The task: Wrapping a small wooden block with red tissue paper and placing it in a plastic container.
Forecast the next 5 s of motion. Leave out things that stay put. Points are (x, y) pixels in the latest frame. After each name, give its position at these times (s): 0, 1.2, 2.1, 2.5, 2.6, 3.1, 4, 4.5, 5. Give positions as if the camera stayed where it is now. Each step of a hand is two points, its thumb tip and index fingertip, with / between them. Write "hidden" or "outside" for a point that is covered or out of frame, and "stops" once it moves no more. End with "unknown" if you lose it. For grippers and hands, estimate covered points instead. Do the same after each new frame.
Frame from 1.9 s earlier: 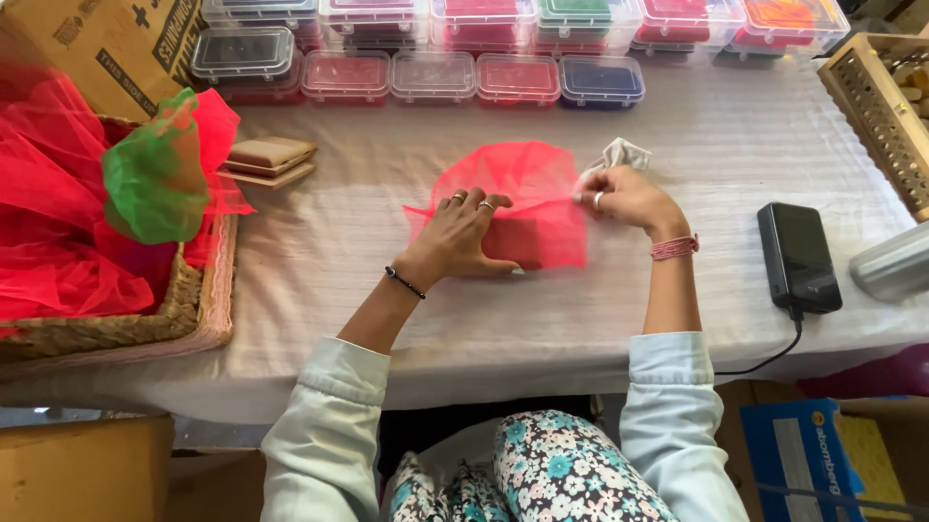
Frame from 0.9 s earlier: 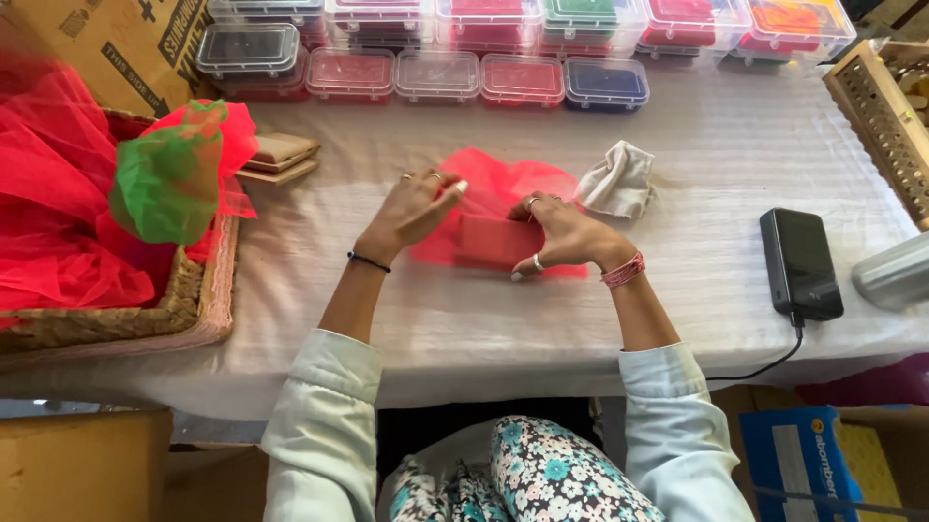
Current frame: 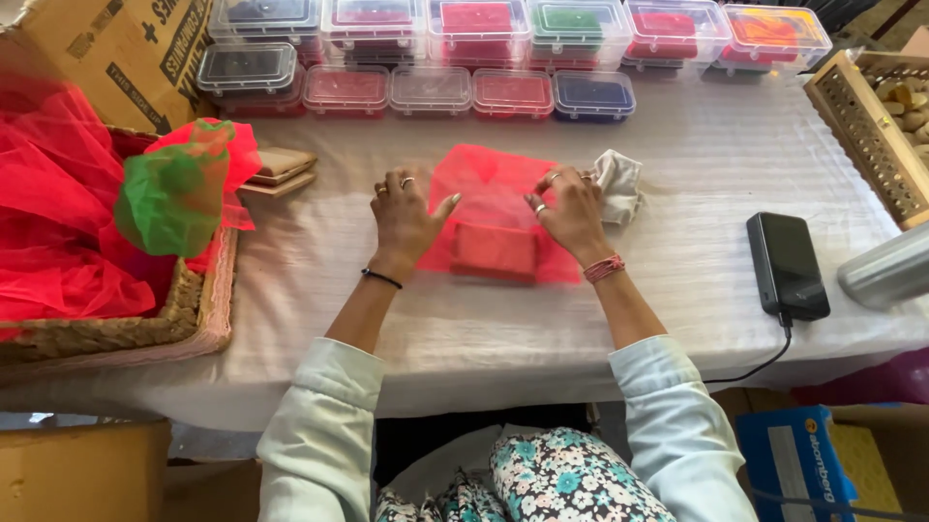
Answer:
red mesh wrapping sheet: (496, 213) (499, 234) (501, 259) (500, 255) (500, 255) (512, 254) (518, 228) (510, 224) (505, 222)
small wooden block: (495, 251) (495, 251) (501, 265) (500, 259) (500, 259) (510, 262) (515, 239) (510, 230) (505, 225)
left hand: (454, 194)/(415, 158) (448, 190)/(446, 194) (493, 284)/(498, 230) (484, 277)/(491, 245) (484, 280)/(488, 245) (493, 270)/(482, 255) (506, 269)/(492, 217) (499, 251)/(496, 201) (491, 242)/(480, 212)
right hand: (528, 199)/(540, 192) (532, 209)/(546, 190) (503, 290)/(498, 235) (502, 288)/(502, 228) (502, 289)/(505, 232) (516, 281)/(521, 250) (550, 220)/(527, 197) (509, 242)/(511, 196) (514, 249)/(510, 204)

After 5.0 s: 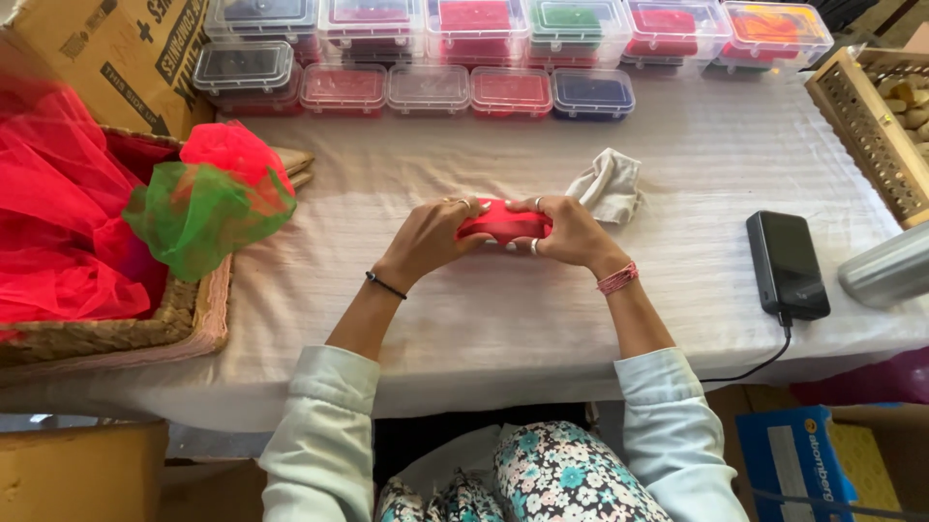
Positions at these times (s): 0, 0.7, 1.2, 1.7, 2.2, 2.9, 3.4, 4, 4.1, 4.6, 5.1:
red mesh wrapping sheet: (504, 222) (503, 226) (501, 223) (503, 224) (500, 230) (494, 216) (474, 194) (466, 212) (471, 215) (479, 227) (488, 227)
small wooden block: (504, 225) (503, 233) (503, 230) (503, 228) (500, 231) (498, 217) (486, 204) (474, 219) (475, 222) (481, 230) (490, 230)
left hand: (489, 242)/(479, 211) (466, 199)/(458, 193) (444, 193)/(450, 180) (494, 237)/(479, 170) (481, 218)/(481, 196) (446, 195)/(446, 192) (437, 182)/(467, 174) (439, 183)/(449, 165) (438, 190)/(453, 181) (447, 207)/(457, 194) (467, 209)/(471, 198)
right hand: (513, 248)/(509, 203) (523, 207)/(528, 210) (530, 195)/(535, 188) (537, 200)/(526, 190) (525, 223)/(518, 210) (510, 245)/(518, 203) (486, 243)/(503, 199) (475, 258)/(488, 217) (479, 256)/(492, 215) (486, 263)/(495, 221) (487, 260)/(500, 218)

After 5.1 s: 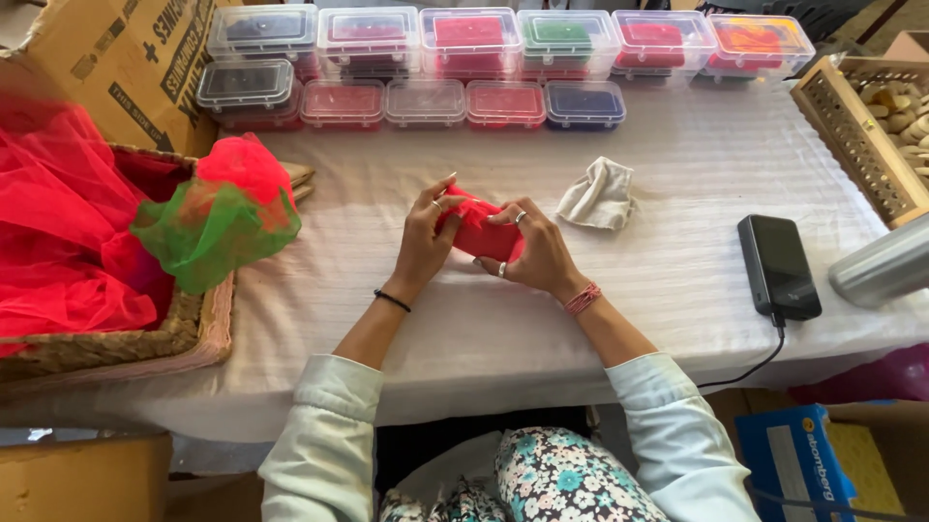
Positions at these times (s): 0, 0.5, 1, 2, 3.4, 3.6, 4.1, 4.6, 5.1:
red mesh wrapping sheet: (482, 229) (487, 229) (489, 233) (472, 256) (485, 237) (479, 237) (482, 230) (476, 227) (484, 227)
small wooden block: (483, 232) (487, 230) (489, 234) (472, 256) (478, 239) (472, 239) (475, 233) (472, 230) (481, 228)
left hand: (461, 211)/(465, 201) (461, 213)/(480, 200) (473, 226)/(477, 193) (450, 257)/(473, 226) (462, 241)/(473, 211) (460, 242)/(472, 213) (458, 236)/(471, 208) (455, 232)/(469, 203) (467, 233)/(481, 207)
right hand: (481, 262)/(494, 219) (484, 258)/(499, 220) (486, 263)/(477, 199) (492, 287)/(468, 252) (520, 219)/(525, 184) (518, 224)/(511, 202) (523, 206)/(514, 197) (537, 216)/(520, 203) (522, 206)/(521, 193)

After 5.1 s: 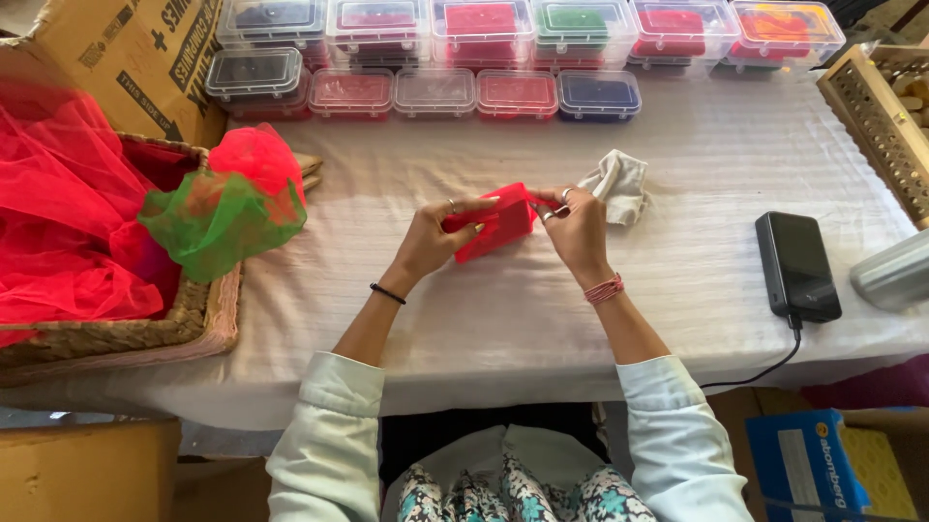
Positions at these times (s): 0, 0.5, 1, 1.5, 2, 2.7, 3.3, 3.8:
red mesh wrapping sheet: (493, 222) (488, 220) (486, 220) (482, 227) (473, 224) (498, 204) (515, 196) (510, 199)
small wooden block: (491, 223) (488, 221) (486, 221) (482, 228) (473, 226) (498, 204) (515, 196) (510, 199)
left hand: (476, 228)/(491, 202) (477, 229)/(494, 200) (483, 228)/(498, 216) (483, 228)/(473, 189) (476, 219)/(473, 195) (452, 184)/(481, 203) (476, 197)/(464, 178) (480, 206)/(458, 179)
right hand: (533, 201)/(532, 189) (519, 213)/(507, 198) (519, 217)/(507, 203) (520, 231)/(505, 222) (509, 234)/(489, 205) (513, 211)/(517, 211) (523, 175)/(543, 201) (522, 180)/(548, 195)

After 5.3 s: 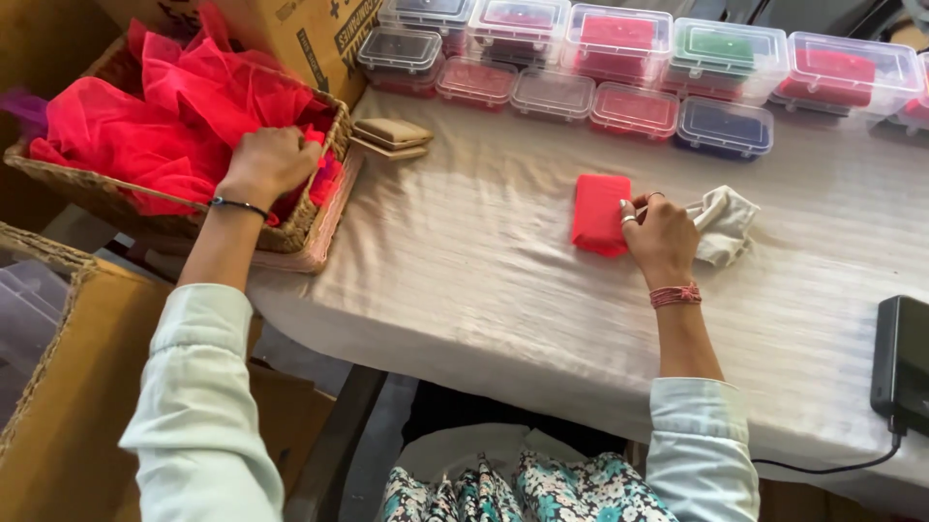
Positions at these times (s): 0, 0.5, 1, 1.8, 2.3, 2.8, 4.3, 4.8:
empty clear plastic container: hidden hidden (31, 365) (39, 307) outside (541, 159) (603, 165) (607, 185)
white wiping cloth: (724, 225) (724, 225) (724, 225) (724, 225) (724, 225) (724, 225) (724, 225) (737, 178)
left hand: (304, 147)/(295, 141) (297, 113)/(292, 113) (292, 139)/(262, 147) (109, 324)/(75, 328) (133, 223)/outside (526, 179)/(546, 116) (525, 161)/(573, 165) (579, 219)/(554, 160)
right hand: (625, 206)/(635, 208) (627, 207)/(638, 209) (629, 187)/(642, 190) (622, 205)/(634, 202) (608, 200)/(622, 197) (608, 192)/(600, 175) (630, 199)/(659, 169) (756, 199)/(756, 171)

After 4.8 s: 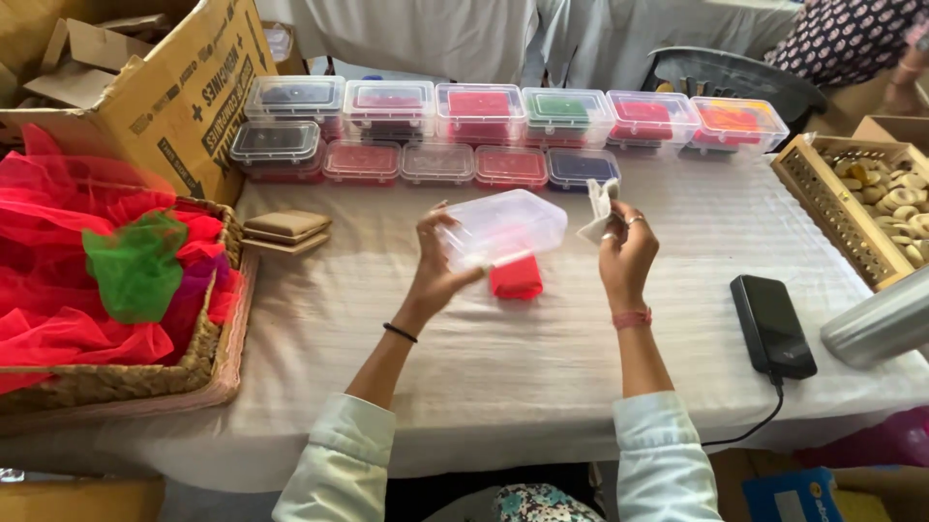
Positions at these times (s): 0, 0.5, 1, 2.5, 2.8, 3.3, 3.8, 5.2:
empty clear plastic container: (502, 232) (506, 249) (510, 263) (501, 203) (484, 189) (500, 203) (510, 210) (489, 233)
white wiping cloth: (599, 209) (542, 231) (545, 222) (571, 192) (453, 249) (528, 227) (581, 223) (545, 219)
left hand: (488, 267)/(453, 218) (505, 299)/(461, 213) (514, 311)/(477, 224) (443, 245)/(487, 227) (420, 246)/(472, 239) (439, 247)/(494, 246) (454, 254)/(481, 243) (493, 259)/(440, 202)
right hand: (616, 222)/(610, 201) (540, 249)/(537, 232) (555, 243)/(545, 216) (532, 249)/(542, 214) (458, 318)/(443, 278) (532, 260)/(530, 242) (592, 231)/(590, 218) (545, 236)/(549, 214)

